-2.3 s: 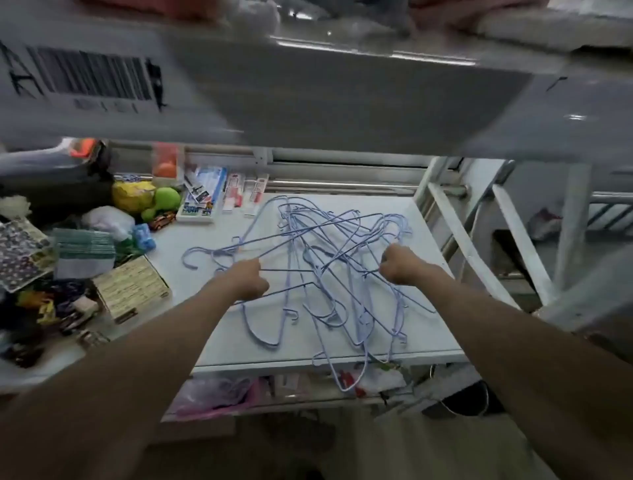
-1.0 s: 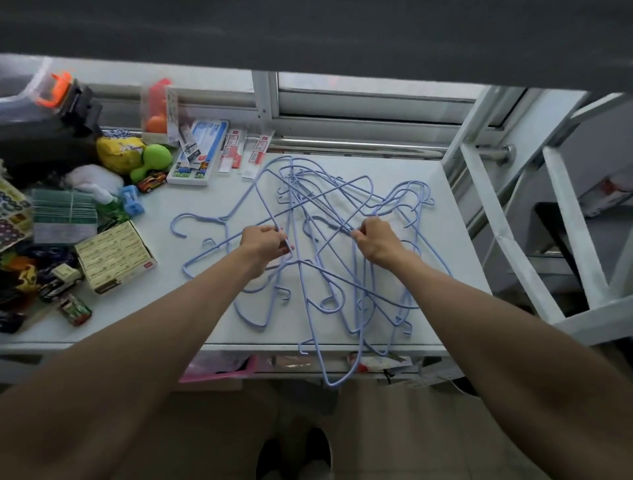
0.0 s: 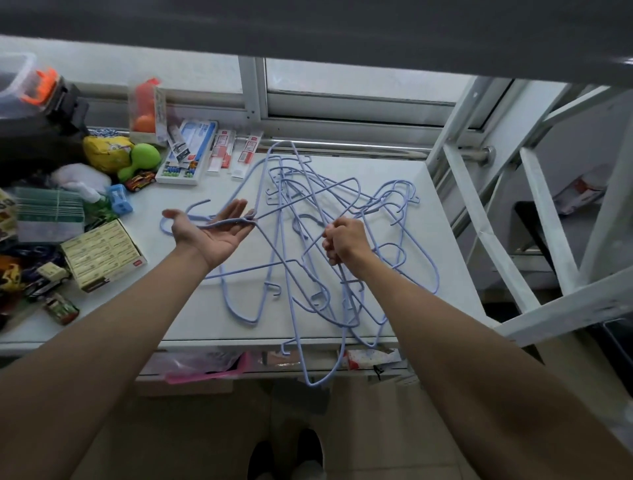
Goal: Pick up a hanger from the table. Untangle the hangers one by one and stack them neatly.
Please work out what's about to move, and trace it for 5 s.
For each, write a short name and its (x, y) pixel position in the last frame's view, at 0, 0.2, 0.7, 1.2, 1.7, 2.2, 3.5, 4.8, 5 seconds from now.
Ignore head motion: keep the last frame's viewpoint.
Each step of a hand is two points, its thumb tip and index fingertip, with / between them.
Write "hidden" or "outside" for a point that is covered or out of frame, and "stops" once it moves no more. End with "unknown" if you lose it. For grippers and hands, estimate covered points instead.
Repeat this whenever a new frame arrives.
light blue clothes hanger: (297, 242) (289, 247) (264, 260) (251, 263) (243, 263) (255, 263) (283, 263) (296, 265) (287, 266)
light blue clothes hanger: (282, 235) (282, 235) (282, 235) (282, 235) (282, 224) (311, 220) (316, 196) (296, 256) (291, 257)
left hand: (175, 201)/(245, 201) (175, 210)/(230, 206) (138, 215)/(187, 216) (117, 222)/(165, 211) (110, 222)/(160, 217) (133, 231)/(178, 221) (170, 225)/(206, 221) (192, 239)/(204, 244) (184, 238)/(191, 246)
right hand: (333, 230)/(326, 235) (317, 235)/(314, 241) (310, 242)/(310, 260) (322, 227)/(326, 235) (325, 210)/(321, 215) (346, 188)/(352, 185) (301, 169)/(309, 180) (273, 280)/(279, 274) (260, 279)/(268, 271)

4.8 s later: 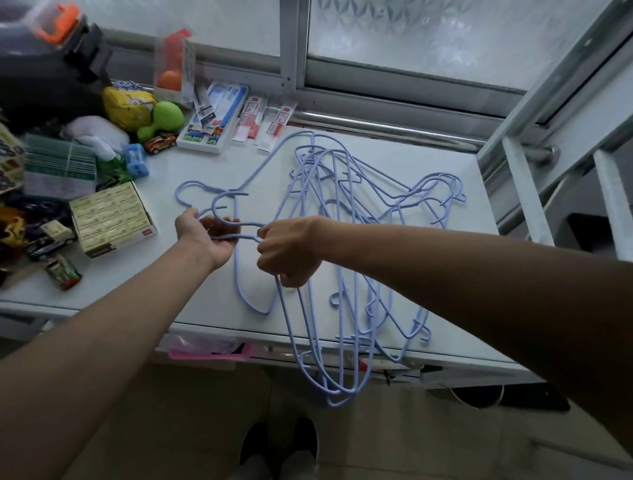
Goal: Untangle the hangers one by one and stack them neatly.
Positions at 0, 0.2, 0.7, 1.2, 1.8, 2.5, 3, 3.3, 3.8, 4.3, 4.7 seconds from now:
light blue clothes hanger: (312, 252) (301, 252) (307, 252) (307, 254) (293, 250) (275, 240) (287, 250) (291, 251) (295, 246) (290, 247) (303, 247)
light blue clothes hanger: (315, 242) (308, 242) (311, 247) (310, 250) (294, 250) (275, 240) (287, 250) (290, 251) (295, 246) (290, 247) (302, 247)
light blue clothes hanger: (331, 261) (331, 261) (331, 261) (331, 261) (331, 261) (331, 261) (331, 261) (331, 261) (331, 261) (323, 260) (312, 265)
light blue clothes hanger: hidden hidden (367, 225) (367, 225) (367, 225) (361, 224) (372, 210) (381, 211) (376, 227) stops
left hand: (199, 211)/(212, 217) (190, 209)/(196, 218) (201, 215)/(205, 217) (199, 214)/(203, 217) (185, 219)/(177, 223) (152, 221)/(154, 214) (176, 229)/(164, 226) (176, 228)/(170, 224) (177, 233)/(177, 227) (171, 232)/(170, 228) (189, 234)/(179, 231)
right hand: (284, 267)/(292, 261) (270, 265)/(280, 257) (338, 203)/(347, 199) (339, 211)/(346, 204) (354, 196)/(362, 193) (387, 202)/(384, 209) (394, 189)/(379, 182) (396, 197)/(381, 189) (402, 214)/(399, 208) (388, 244)/(408, 247) (406, 236)/(411, 233)

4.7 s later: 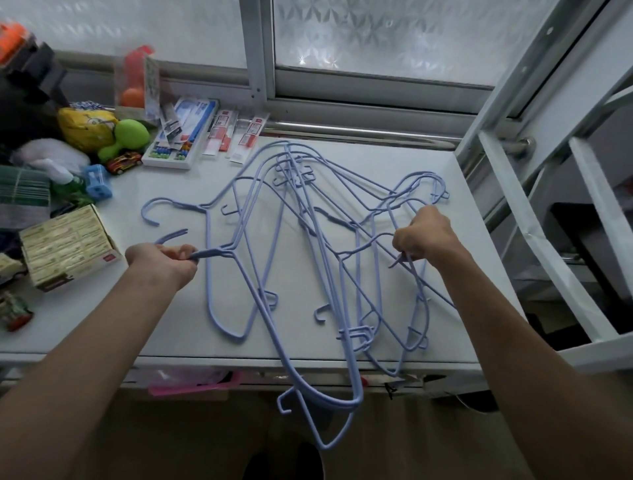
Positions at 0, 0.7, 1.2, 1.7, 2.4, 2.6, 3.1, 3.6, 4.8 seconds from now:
light blue clothes hanger: (292, 262) (286, 266) (282, 261) (280, 255) (311, 256) (311, 261) (294, 263) (284, 266) (292, 267)
light blue clothes hanger: (292, 262) (286, 266) (282, 261) (280, 255) (311, 253) (307, 255) (296, 258) (286, 261) (294, 262)
light blue clothes hanger: (302, 282) (299, 289) (304, 284) (363, 235) (321, 225) (321, 226) (316, 222) (311, 232) (295, 238)
left hand: (165, 257)/(152, 255) (162, 256)/(147, 254) (155, 248)/(141, 245) (159, 251)/(136, 243) (195, 234)/(194, 237) (193, 232)/(197, 225) (173, 237)/(166, 244) (158, 246)/(152, 251) (170, 235)/(163, 238)
right hand: (402, 242)/(407, 238) (413, 232)/(417, 232) (388, 222)/(385, 236) (468, 137)/(460, 160) (221, 125)/(236, 164) (189, 188)/(186, 182) (324, 230)/(337, 245) (341, 231)/(341, 251) (320, 220)/(324, 233)

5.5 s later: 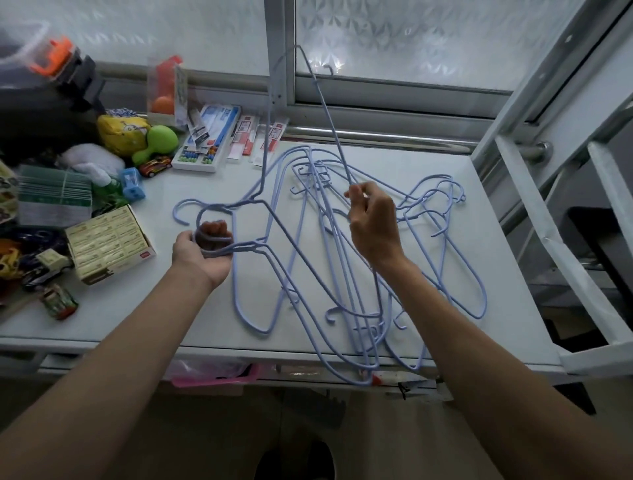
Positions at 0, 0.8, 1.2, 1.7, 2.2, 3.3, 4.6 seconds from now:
light blue clothes hanger: (321, 203) (316, 155) (331, 243) (321, 266) (312, 252) (313, 252) (314, 258)
light blue clothes hanger: (392, 234) (392, 234) (392, 234) (392, 234) (392, 234) (392, 234) (405, 187)
left hand: (201, 232)/(209, 221) (198, 216)/(209, 216) (202, 217)/(211, 215) (209, 225)/(214, 227) (202, 238)/(203, 243) (191, 239)/(183, 247) (199, 235)/(192, 245)
right hand: (354, 186)/(348, 197) (362, 153)/(358, 150) (361, 192)/(361, 188) (345, 239)/(354, 218) (331, 206)/(327, 191) (332, 206)/(350, 214) (411, 138)/(400, 146)

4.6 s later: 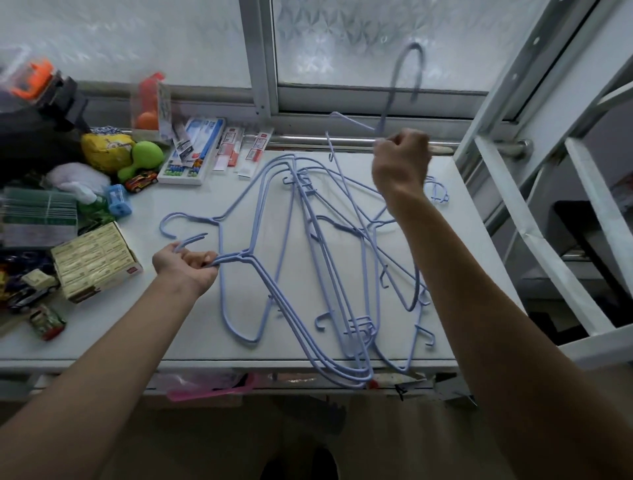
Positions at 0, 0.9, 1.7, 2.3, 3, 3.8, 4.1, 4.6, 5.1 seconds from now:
light blue clothes hanger: (300, 267) (296, 266) (297, 265) (299, 266) (299, 272) (298, 271) (295, 273) (294, 272) (275, 263)
light blue clothes hanger: (381, 193) (299, 254) (297, 263) hidden hidden hidden hidden hidden hidden
light blue clothes hanger: (391, 238) (391, 238) (359, 178) (301, 207) (285, 239) (299, 259) (297, 270) (295, 270) hidden
light blue clothes hanger: hidden (344, 248) (344, 248) (344, 248) (344, 248) (344, 248) (344, 248) (343, 249) (359, 237)
left hand: (184, 249)/(177, 258) (186, 234)/(190, 247) (189, 240)/(183, 254) (190, 241)/(183, 256) (190, 239)/(187, 254) (193, 244)/(190, 252) (179, 244)/(184, 260) (181, 255)/(171, 267) (151, 248)/(137, 253)
right hand: (385, 145)/(376, 152) (255, 242)/(262, 242) (339, 142)/(326, 122) (348, 157)/(318, 164) (263, 184)/(274, 192) (242, 245)/(237, 240) (233, 261)/(233, 256) (365, 223)/(377, 221) (385, 214)/(386, 210)

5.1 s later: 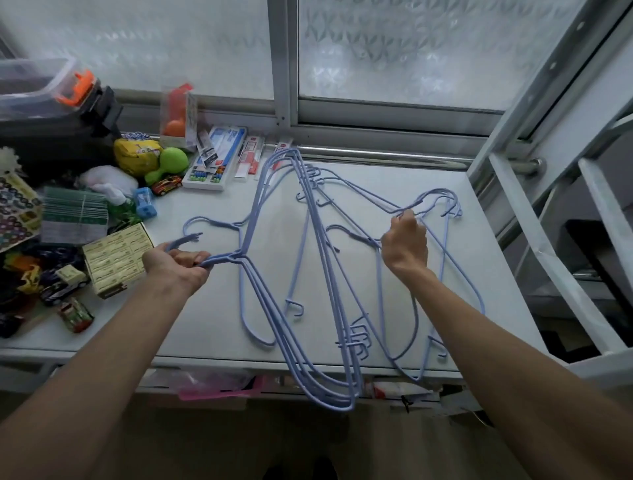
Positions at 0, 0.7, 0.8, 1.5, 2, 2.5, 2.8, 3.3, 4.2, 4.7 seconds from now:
light blue clothes hanger: (294, 269) (310, 274) (309, 274) (309, 271) (312, 272) (310, 273) (307, 271) (309, 277) stops
light blue clothes hanger: (376, 247) (347, 224) (337, 243) (384, 172) (362, 256) (316, 246) (317, 256) (315, 274) (311, 275) (306, 279)
left hand: (179, 249)/(167, 254) (203, 249)/(198, 261) (203, 247)/(198, 259) (205, 249)/(199, 261) (208, 248)/(200, 259) (210, 250)/(201, 261) (207, 250)/(198, 261) (206, 248)/(212, 257) (205, 256)/(195, 270) (200, 264)/(188, 275)
right hand: (402, 226)/(403, 222) (335, 182)/(336, 175) (306, 193)/(305, 180) (402, 122)/(387, 132) (349, 208)/(347, 223) (287, 214)/(281, 234) (296, 217)/(282, 234) (281, 238)/(271, 254) (320, 220)/(319, 210) (438, 241)/(450, 236)

